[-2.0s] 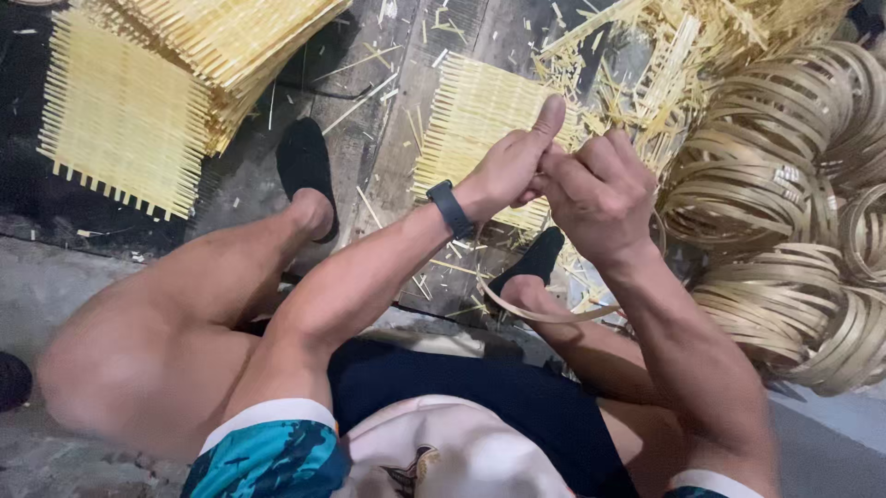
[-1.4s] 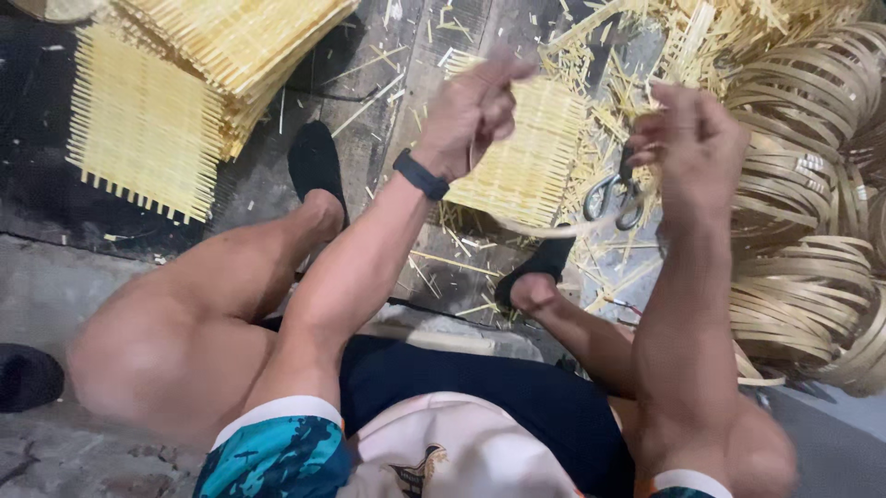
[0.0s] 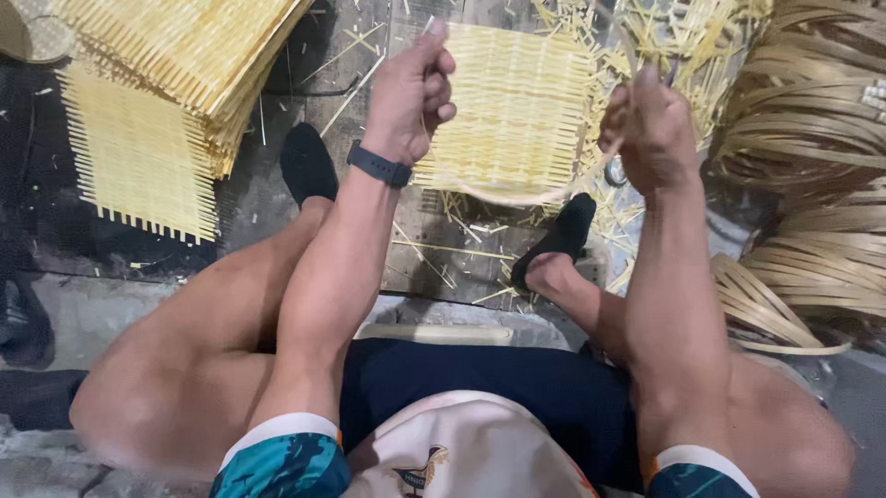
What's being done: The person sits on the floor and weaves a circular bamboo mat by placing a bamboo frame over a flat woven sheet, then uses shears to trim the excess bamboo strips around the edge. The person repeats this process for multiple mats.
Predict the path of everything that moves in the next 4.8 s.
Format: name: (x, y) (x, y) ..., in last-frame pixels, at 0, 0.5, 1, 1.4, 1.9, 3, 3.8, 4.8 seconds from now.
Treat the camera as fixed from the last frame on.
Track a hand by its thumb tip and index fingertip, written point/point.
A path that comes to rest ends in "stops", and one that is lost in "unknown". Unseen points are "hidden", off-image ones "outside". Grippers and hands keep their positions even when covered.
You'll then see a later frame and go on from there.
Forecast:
bamboo hoop: (526, 111) (509, 117) (505, 117) (510, 112) (506, 115) (522, 112) (518, 109) (504, 123)
woven bamboo sheet: (504, 111) (504, 111) (504, 111) (504, 111) (504, 111) (523, 105) (519, 107) (503, 125)
left hand: (436, 27)/(441, 69) (445, 101)/(443, 98) (444, 96)/(439, 100) (443, 95)/(432, 100) (443, 101)/(433, 101) (520, 42)/(514, 39) (525, 32)/(517, 41) (458, 86)/(453, 89)
right hand: (643, 67)/(622, 106) (573, 128)/(578, 122) (570, 125)/(574, 121) (569, 126)/(573, 121) (565, 128)/(572, 124) (461, 180)/(476, 129) (551, 39)/(553, 44) (483, 38)/(501, 53)

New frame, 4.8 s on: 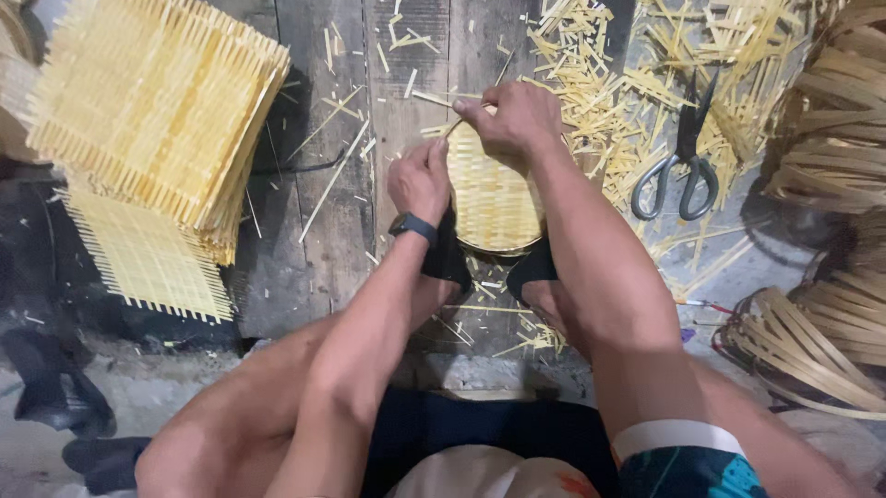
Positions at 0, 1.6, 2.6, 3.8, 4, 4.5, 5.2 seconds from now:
bamboo hoop: (496, 180) (506, 181) (518, 175) (532, 196) (532, 201) (533, 185) (521, 192)
woven bamboo sheet: (494, 183) (506, 181) (517, 168) (532, 193) (532, 197) (536, 184) (524, 192)
round wooden mold: hidden hidden (517, 156) (533, 194) (531, 199) (537, 187) (526, 193)
large metal shears: (684, 152) (684, 152) (684, 152) (684, 152) (684, 152) (677, 148) (670, 237)
left hand: (441, 143)/(439, 143) (431, 234)/(403, 209) (402, 156)/(421, 153) (439, 175)/(431, 154) (497, 200)/(469, 164) (533, 232)/(535, 153) (524, 231)/(520, 159)

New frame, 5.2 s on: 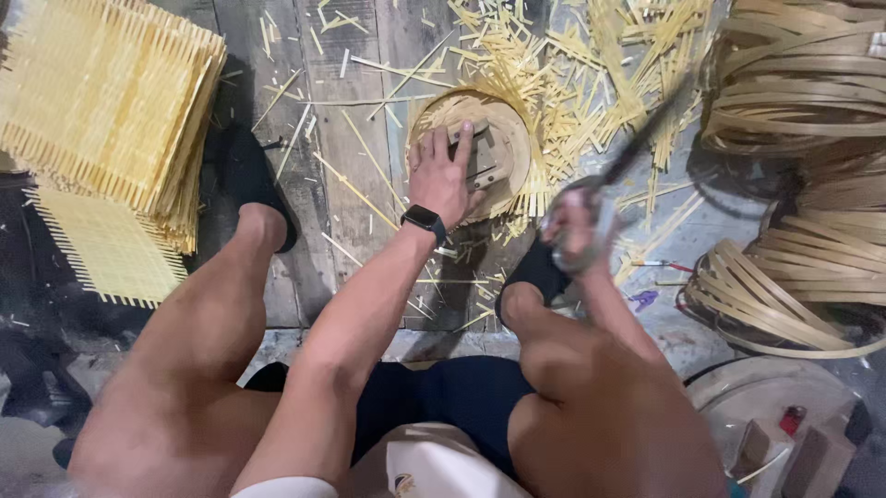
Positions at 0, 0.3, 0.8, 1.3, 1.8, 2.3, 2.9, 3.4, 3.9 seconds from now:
large metal shears: (609, 180) (580, 164) (563, 160) (567, 151) (565, 144) (564, 139) (549, 134) (555, 138) (548, 142)
left hand: (480, 196)/(464, 121) (479, 194)/(465, 122) (475, 194)/(470, 118) (458, 185)/(485, 129) (493, 198)/(453, 125) (476, 201)/(473, 129) (461, 188)/(487, 142) (497, 194)/(447, 115) (481, 210)/(465, 116)
right hand: (562, 195)/(558, 206) (548, 190)/(556, 207) (568, 179)/(596, 168) (571, 165)/(592, 155) stops

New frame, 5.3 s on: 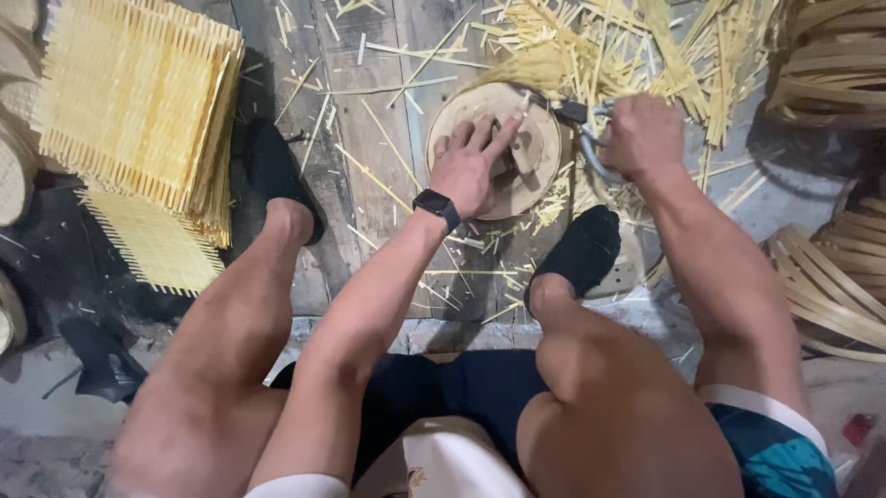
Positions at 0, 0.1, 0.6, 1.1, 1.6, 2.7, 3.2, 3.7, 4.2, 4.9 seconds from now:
bamboo hoop: (493, 149) (489, 146) (493, 143) (493, 143) (491, 152) (504, 161) (510, 161) (513, 166) (514, 151) (498, 133)
woven bamboo sheet: (493, 149) (489, 146) (493, 143) (493, 143) (491, 152) (504, 161) (510, 161) (513, 166) (514, 151) (498, 133)
round wooden mold: (494, 149) (490, 146) (495, 145) (494, 146) (492, 155) (504, 169) (509, 170) (514, 169) (516, 146) (511, 131)
large metal shears: (581, 113) (583, 115) (585, 113) (587, 118) (586, 120) (676, 85) stops
left hand: (492, 192)/(514, 115) (504, 187)/(502, 110) (521, 187)/(518, 114) (517, 193)/(524, 122) (508, 198)/(531, 152) (487, 110)/(478, 102) (500, 100)/(495, 93) (449, 163)/(448, 168) (452, 164)/(457, 169) (457, 186)/(455, 174)
right hand: (605, 131)/(623, 118) (609, 134)/(626, 120) (607, 132)/(631, 113) (592, 139)/(635, 120) (606, 137)/(632, 119) (568, 150)/(578, 134) (564, 143)/(573, 146) (569, 174)/(580, 172) (570, 177)/(567, 173) (557, 176)/(565, 165)

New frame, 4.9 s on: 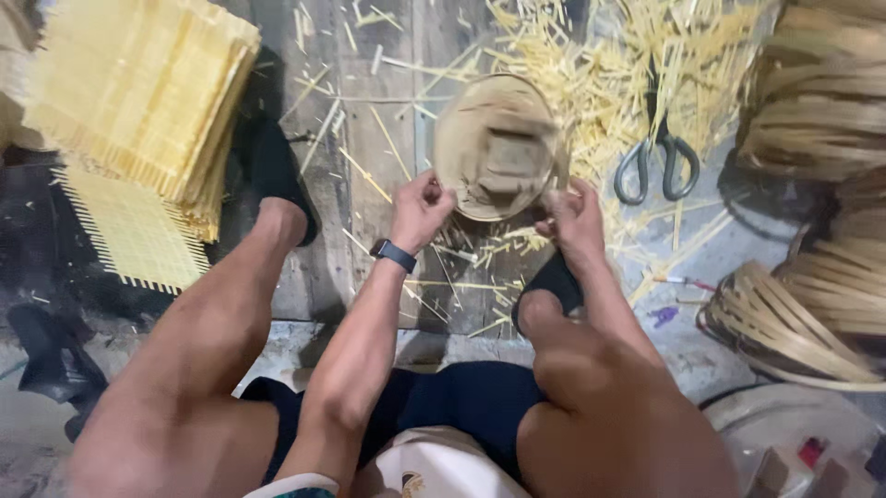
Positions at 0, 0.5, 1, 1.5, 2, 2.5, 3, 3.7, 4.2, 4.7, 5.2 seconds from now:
bamboo hoop: (496, 148) (527, 138) (451, 151) outside hidden hidden hidden hidden hidden hidden hidden
woven bamboo sheet: (496, 148) (525, 132) (451, 151) outside hidden hidden hidden hidden hidden hidden hidden
round wooden mold: (504, 149) (533, 150) (558, 179) (575, 199) (524, 185) (468, 150) (446, 140) stops
woven bamboo sheet: (136, 90) (136, 90) (136, 90) (136, 90) (136, 90) (136, 90) (114, 67) (183, 118) (194, 119) stops
left hand: (453, 193)/(452, 183) (507, 169)/(496, 133) (402, 121)/(404, 120) outside (487, 165)/(491, 176) (304, 96)/(267, 65) (137, 74)/(138, 78) (223, 177)/(170, 150) (209, 169)/(169, 149) (212, 175)/(171, 154) (211, 173)/(180, 139)
right hand: (546, 193)/(553, 185) (520, 177)/(541, 155) (586, 197)/(576, 168) (598, 221)/(600, 194) (573, 199)/(557, 174) (525, 179)/(518, 183) (538, 203)/(527, 206) (536, 204)/(526, 208) (539, 200)/(530, 203) stops

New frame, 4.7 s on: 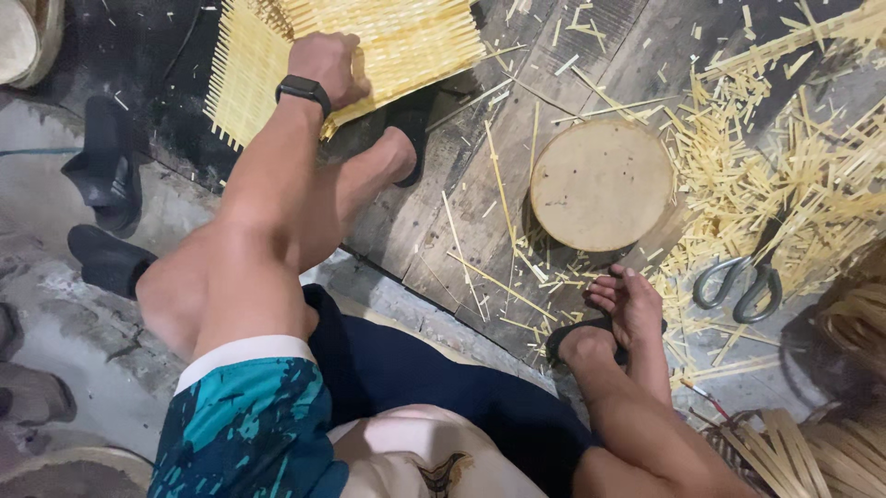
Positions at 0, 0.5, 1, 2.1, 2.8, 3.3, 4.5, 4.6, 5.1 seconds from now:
woven bamboo sheet: (388, 39) (392, 39) hidden (626, 183) (618, 197) stops
bamboo hoop: hidden hidden hidden hidden hidden outside outside outside (677, 382)
left hand: (373, 91)/(350, 54) (376, 90)/(368, 47) unknown
right hand: (630, 270)/(614, 269) (631, 268)/(614, 267) (674, 243)/(642, 239) (661, 231)/(669, 236) outside outside outside outside (700, 306)/(729, 301)

